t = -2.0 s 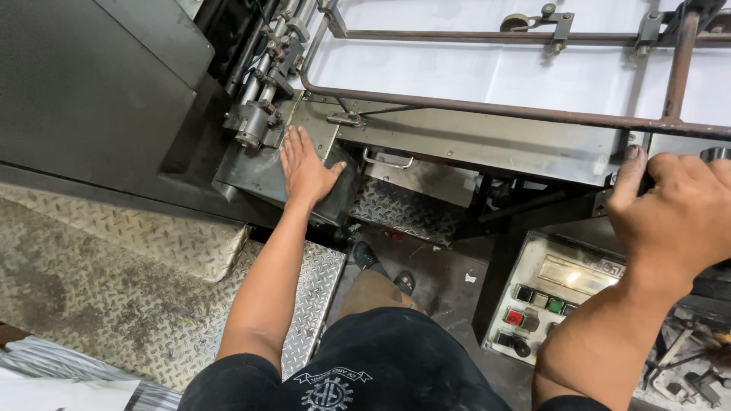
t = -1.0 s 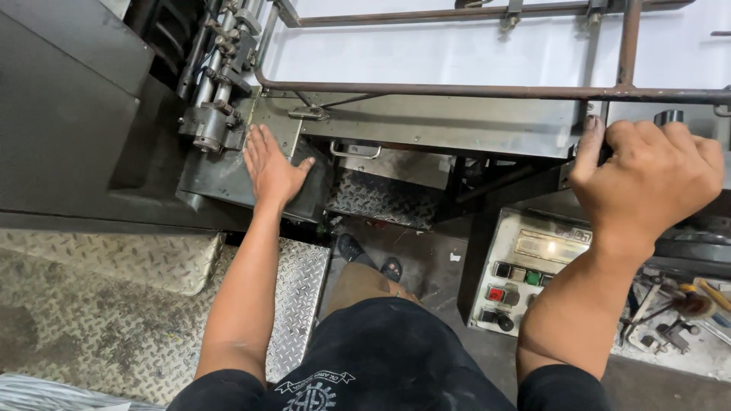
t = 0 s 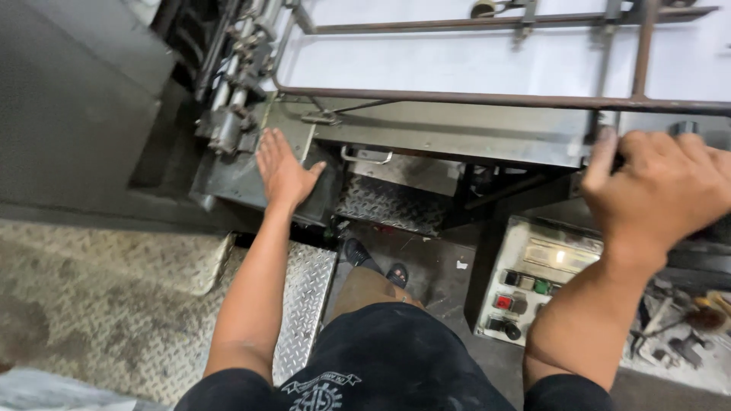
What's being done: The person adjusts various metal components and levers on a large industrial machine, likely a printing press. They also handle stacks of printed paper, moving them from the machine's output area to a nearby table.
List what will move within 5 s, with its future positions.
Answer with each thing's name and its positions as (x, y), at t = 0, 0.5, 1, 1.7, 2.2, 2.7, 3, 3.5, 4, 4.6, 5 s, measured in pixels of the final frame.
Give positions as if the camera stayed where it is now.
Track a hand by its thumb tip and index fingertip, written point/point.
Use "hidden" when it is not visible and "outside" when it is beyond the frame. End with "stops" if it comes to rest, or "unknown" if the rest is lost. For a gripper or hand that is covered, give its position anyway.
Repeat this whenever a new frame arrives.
left hand: (323, 165)/(273, 129) (327, 170)/(278, 133) (321, 180)/(272, 145) (320, 165)/(289, 148) (312, 165)/(303, 156) (331, 183)/(333, 168) (335, 203)/(332, 188) (469, 220)/(462, 203) outside outside outside
right hand: (624, 153)/(627, 172) (616, 136)/(626, 159) (609, 134)/(621, 160) (614, 143)/(633, 152) (616, 156)/(644, 151) (625, 152)/(658, 152) (606, 162)/(635, 164) outside outside outside outside

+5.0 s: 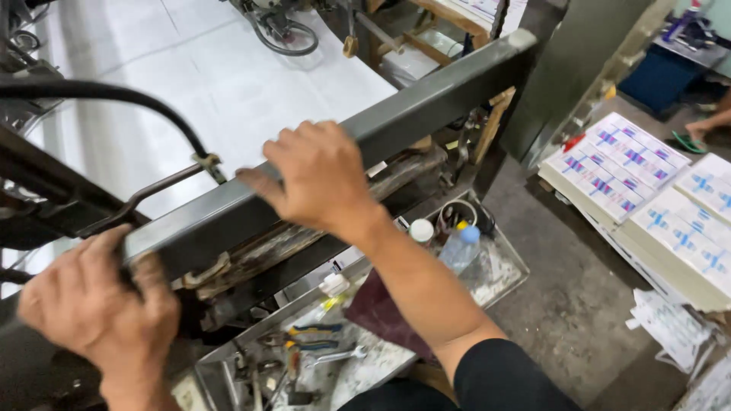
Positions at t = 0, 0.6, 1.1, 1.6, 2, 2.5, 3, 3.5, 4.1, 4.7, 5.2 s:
left hand: (146, 255)/(117, 243) (67, 302)/(82, 290) (54, 304)/(71, 294) (67, 305)/(83, 291) (88, 288)/(96, 282) (139, 253)/(118, 244) (208, 258)/(157, 231) (218, 264)/(168, 236) (217, 263)/(163, 236) (218, 263)/(173, 236) (208, 261)/(165, 234)
right hand: (235, 178)/(274, 163) (218, 238)/(250, 189) (209, 242)/(238, 189) (215, 239)/(245, 189) (221, 236)/(248, 185) (228, 193)/(270, 171) (297, 161)/(310, 162) (319, 154)/(330, 149) (315, 153)/(327, 149) (295, 162)/(305, 162) (296, 131)/(313, 125)

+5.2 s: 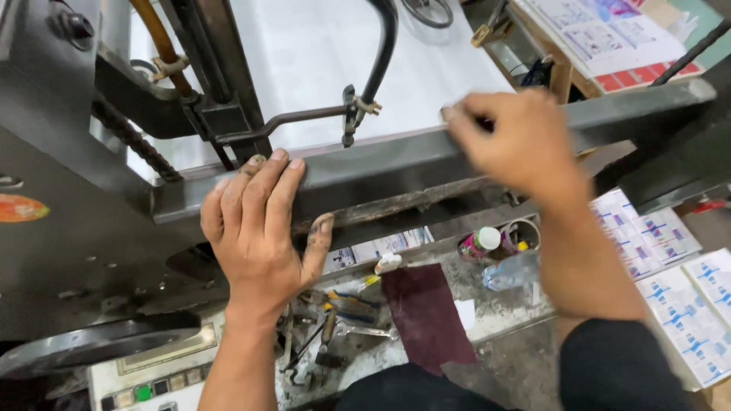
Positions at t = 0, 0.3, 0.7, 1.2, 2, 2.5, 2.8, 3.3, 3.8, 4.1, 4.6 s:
left hand: (329, 208)/(295, 163) (326, 204)/(292, 160) (336, 203)/(298, 161) (321, 193)/(290, 148) (330, 210)/(288, 164) (310, 228)/(269, 174) (301, 238)/(268, 181) (292, 243)/(260, 185) (289, 246)/(258, 189) (284, 246)/(255, 190) (284, 250)/(253, 196)
right hand: (456, 103)/(467, 102) outside (422, 2)/outside (418, 11)/(438, 9) outside (348, 161)/(380, 140) (288, 177)/(304, 173) (305, 166)/(317, 172) (303, 175)/(317, 177) (301, 174)/(313, 178) (281, 180)/(295, 181)

